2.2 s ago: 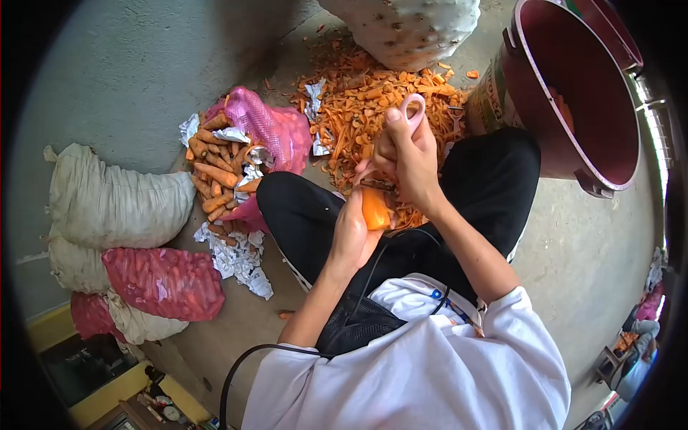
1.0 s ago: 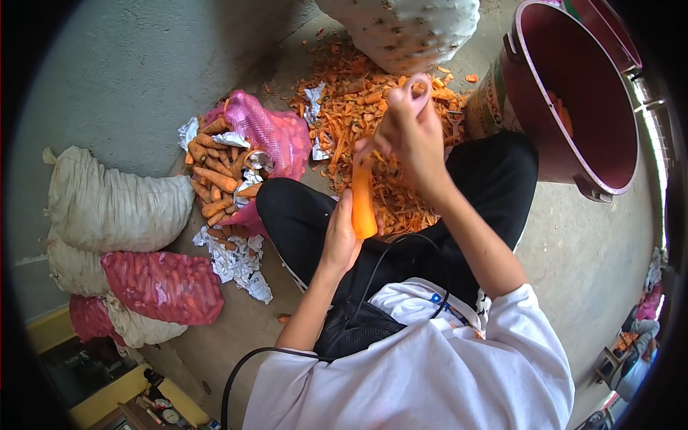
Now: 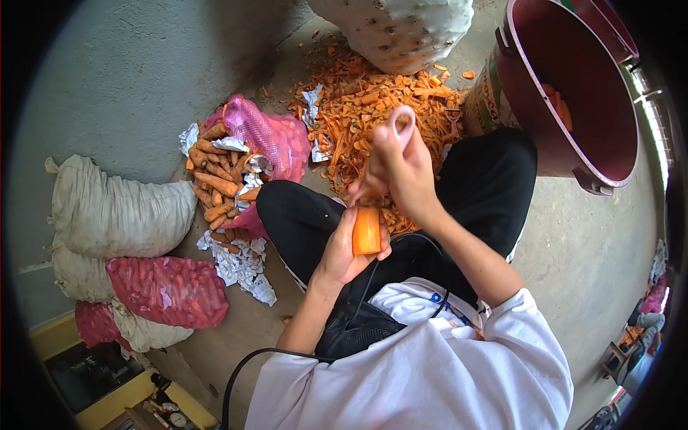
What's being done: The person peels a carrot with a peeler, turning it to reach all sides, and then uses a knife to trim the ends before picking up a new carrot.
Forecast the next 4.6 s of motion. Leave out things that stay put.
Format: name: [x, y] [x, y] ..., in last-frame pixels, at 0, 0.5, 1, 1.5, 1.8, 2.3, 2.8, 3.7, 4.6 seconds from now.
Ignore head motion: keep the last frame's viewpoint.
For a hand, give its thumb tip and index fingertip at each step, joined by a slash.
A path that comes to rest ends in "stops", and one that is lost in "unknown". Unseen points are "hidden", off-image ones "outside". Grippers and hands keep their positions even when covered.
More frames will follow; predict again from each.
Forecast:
peeled orange carrot: [368, 218] [352, 206] [353, 204] [352, 188] [339, 188] [363, 210] [346, 195] [348, 208] [361, 206]
pink vegetable peeler: [387, 150] [397, 111] [431, 98] [378, 176] [387, 178] [378, 138] [390, 103] [388, 84] [378, 150]
left hand: [346, 199]/[375, 208] [330, 197]/[366, 203] [332, 195]/[370, 199] [334, 197]/[358, 192] [320, 191]/[357, 199] [335, 197]/[365, 197] [325, 188]/[358, 188] [331, 200]/[361, 203] [343, 189]/[368, 180]
right hand: [379, 129]/[382, 131] [378, 109]/[389, 98] [415, 84]/[422, 81] [370, 143]/[370, 164] [391, 143]/[390, 163] [373, 110]/[376, 128] [393, 76]/[389, 92] [386, 62]/[387, 83] [374, 126]/[374, 139]

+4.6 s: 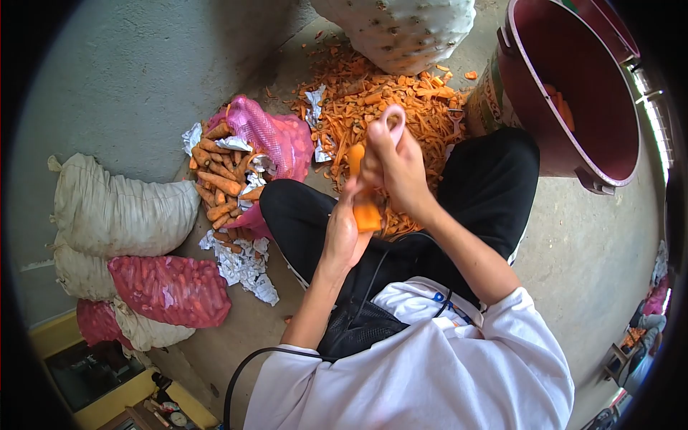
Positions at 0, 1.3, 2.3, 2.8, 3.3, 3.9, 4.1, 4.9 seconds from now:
peeled orange carrot: [364, 204] [358, 204] [356, 209] [370, 218] [364, 209] [357, 208] [357, 205] [367, 232]
pink vegetable peeler: [382, 148] [390, 117] [448, 102] [393, 151] [396, 152] [410, 125] [393, 175] [401, 155]
left hand: [346, 187]/[371, 178] [338, 192]/[367, 189] [337, 200]/[370, 195] [356, 200]/[376, 198] [345, 196]/[368, 191] [337, 199]/[368, 197] [336, 198]/[369, 202] [349, 214]/[378, 217]
right hand: [378, 125]/[378, 137] [391, 91]/[388, 110] [420, 98]/[444, 86] [384, 128]/[378, 140] [389, 125]/[386, 132] [414, 95]/[407, 113] [383, 155]/[379, 163] [393, 137]/[392, 139]

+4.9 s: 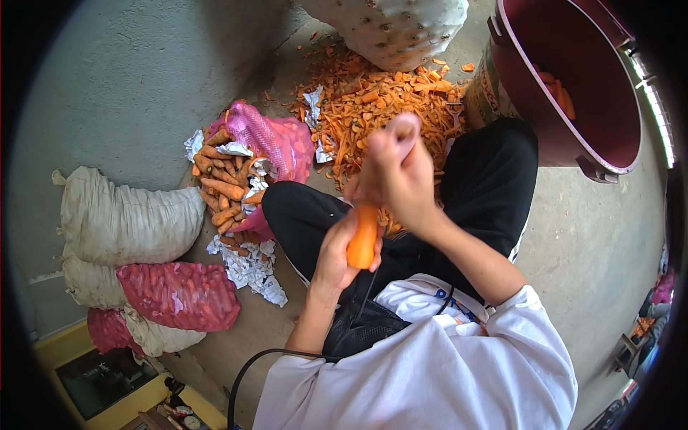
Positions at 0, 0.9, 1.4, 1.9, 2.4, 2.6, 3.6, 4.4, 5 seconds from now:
peeled orange carrot: [363, 231] [356, 224] [358, 234] [356, 219] [356, 227] [359, 227] [343, 206] [320, 191] [316, 190]
pink vegetable peeler: [388, 154] [430, 82] [377, 166] [396, 125] [417, 86] [387, 148] [417, 105] [352, 186] [353, 193]
left hand: [345, 214]/[374, 216] [337, 216]/[366, 210] [339, 207]/[367, 204] [342, 207]/[366, 206] [338, 215]/[374, 224] [339, 207]/[375, 215] [327, 199]/[356, 196] [303, 186]/[326, 176] [293, 192]/[318, 173]
right hand: [378, 137]/[379, 138] [427, 56]/[424, 78] [360, 150]/[361, 155] [394, 100]/[389, 114] [414, 65]/[410, 82] [377, 126]/[374, 135] [404, 96]/[403, 106] [336, 204]/[342, 189] [331, 222]/[350, 191]

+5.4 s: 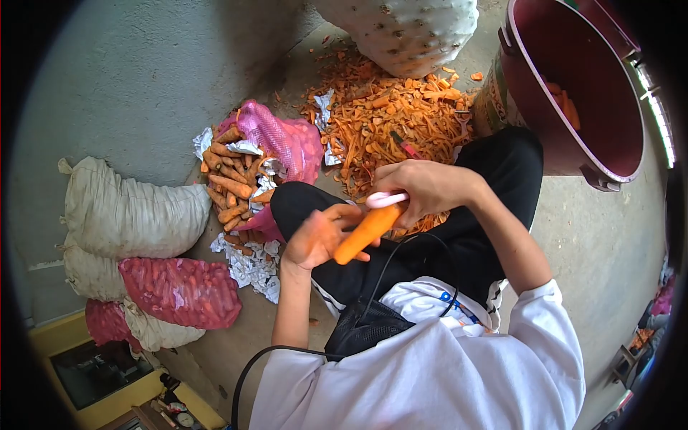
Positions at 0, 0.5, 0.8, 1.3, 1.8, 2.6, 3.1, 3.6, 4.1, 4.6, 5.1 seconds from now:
peeled orange carrot: [368, 231] [374, 201] [379, 216] [375, 219] [375, 212] [375, 212] [380, 213] [380, 215] [377, 217] [374, 214] [365, 226]
pink vegetable peeler: [387, 199] [409, 133] [429, 95] [419, 95] [406, 111] [403, 141] [437, 122] [444, 95] [449, 92] [411, 148] [387, 210]
left hand: [313, 208]/[365, 214] [394, 200]/[387, 208] [397, 219]/[390, 225] [395, 228]/[385, 234] [388, 219]/[380, 215] [391, 216]/[382, 217] [394, 213]/[388, 211] [395, 231]/[391, 226] [383, 239]/[382, 237] [368, 231]/[372, 230] [364, 235]/[375, 236]
right hand: [402, 230]/[383, 205] [410, 91]/[401, 126] [415, 65]/[420, 91] [403, 75]/[407, 98] [387, 92]/[392, 112] [381, 111]/[396, 143] [424, 90]/[427, 118] [428, 74]/[429, 93] [432, 72]/[433, 88] [389, 124]/[401, 151] [392, 227]/[370, 199]

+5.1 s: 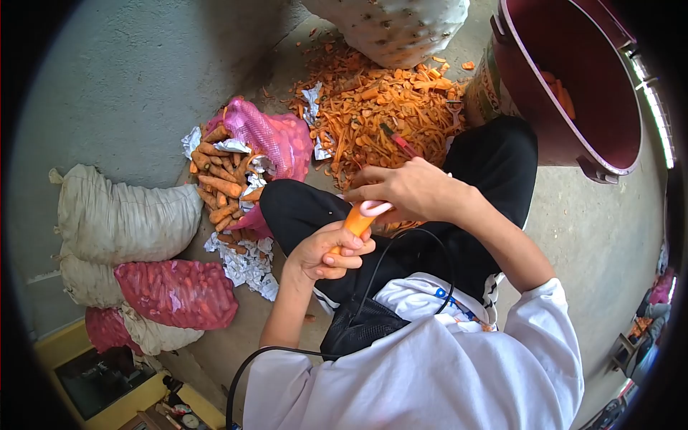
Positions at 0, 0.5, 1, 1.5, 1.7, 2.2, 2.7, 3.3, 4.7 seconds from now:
peeled orange carrot: [354, 226] [350, 163] [324, 166] [333, 161] [336, 155] [335, 165] [353, 179] stops
pink vegetable peeler: [377, 207] [379, 182] [423, 128] [387, 116] stops
red-handled knife: [400, 142] [400, 142] [400, 142] [400, 142] [400, 141] [410, 143] [393, 155] [370, 165] [401, 139]
left hand: [353, 235]/[365, 235] [338, 174]/[354, 160] [318, 149]/[334, 156] [321, 147]/[330, 150] [324, 142]/[334, 145] [319, 151]/[330, 150] [366, 178]/[355, 173] [364, 177]/[358, 168] [366, 172]/[352, 163]
right hand: [382, 226]/[359, 198] [356, 188]/[358, 194] [413, 125]/[422, 124] [392, 114]/[403, 124] [402, 151]/[410, 140] [403, 142]/[412, 142] [382, 142]/[380, 144] [347, 182]/[380, 176] [394, 137]/[393, 127]

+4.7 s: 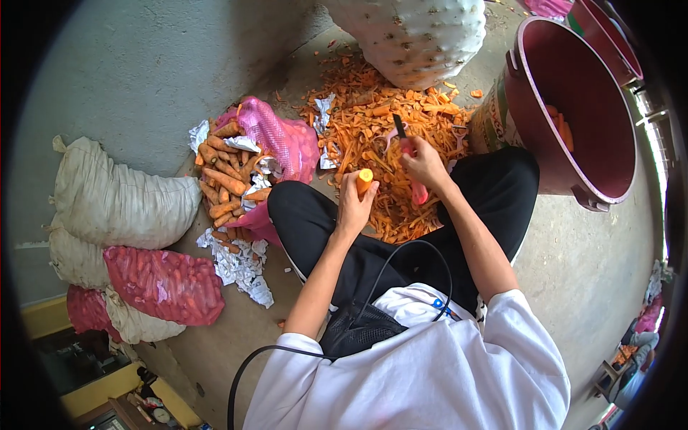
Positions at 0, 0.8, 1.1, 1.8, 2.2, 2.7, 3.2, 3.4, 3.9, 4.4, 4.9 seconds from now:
peeled orange carrot: [363, 184] [383, 157] [548, 68] hidden hidden hidden hidden hidden hidden hidden hidden
red-handled knife: [410, 157] [412, 143] [412, 143] [412, 143] [419, 147] [411, 119] [393, 177] [398, 175] [382, 171] [380, 171] [376, 177]
unpeeled brownish carrot: hidden hidden hidden hidden [239, 179] [306, 151] [369, 187] [369, 181] [367, 177] stops
left hand: [376, 183]/[364, 173] [372, 185]/[357, 168] [335, 175]/[329, 165] [253, 172]/[242, 165] [248, 165]/[239, 170] [288, 142]/[296, 132] [385, 197]/[375, 169] [386, 192]/[372, 173] [377, 181]/[364, 172] [375, 181]/[358, 171] [370, 179]/[356, 174]
right hand: [405, 154]/[405, 145] [381, 151]/[383, 147] [573, 82]/[558, 73] [418, 132]/[426, 137] [416, 160]/[425, 157] [405, 119]/[412, 118] [383, 167]/[381, 168] [387, 158]/[384, 162] [359, 192]/[392, 182] [358, 190]/[392, 183] [357, 189]/[382, 186]

